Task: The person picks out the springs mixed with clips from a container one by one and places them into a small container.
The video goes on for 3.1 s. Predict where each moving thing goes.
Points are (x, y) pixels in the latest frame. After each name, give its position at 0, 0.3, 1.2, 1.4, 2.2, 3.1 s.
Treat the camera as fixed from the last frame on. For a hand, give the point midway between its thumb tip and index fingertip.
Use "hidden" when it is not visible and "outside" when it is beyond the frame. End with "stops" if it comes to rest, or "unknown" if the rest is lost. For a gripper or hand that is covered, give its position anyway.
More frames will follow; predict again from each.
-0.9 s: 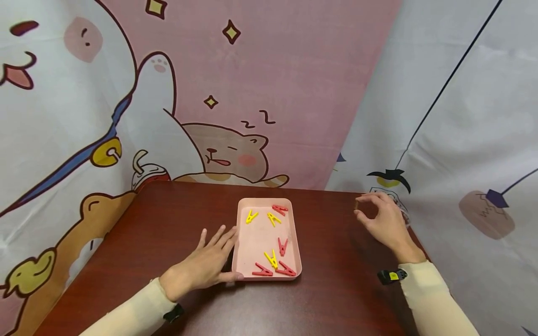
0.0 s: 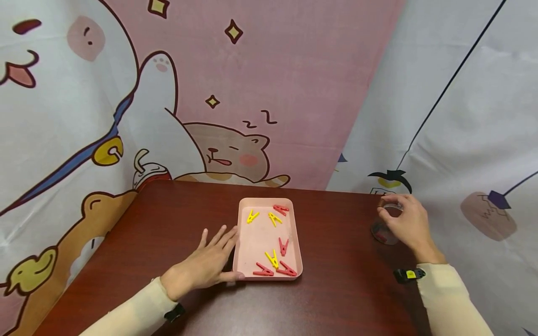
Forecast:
right hand: (388, 205) (396, 206) (402, 213) (402, 213) (399, 206) unknown

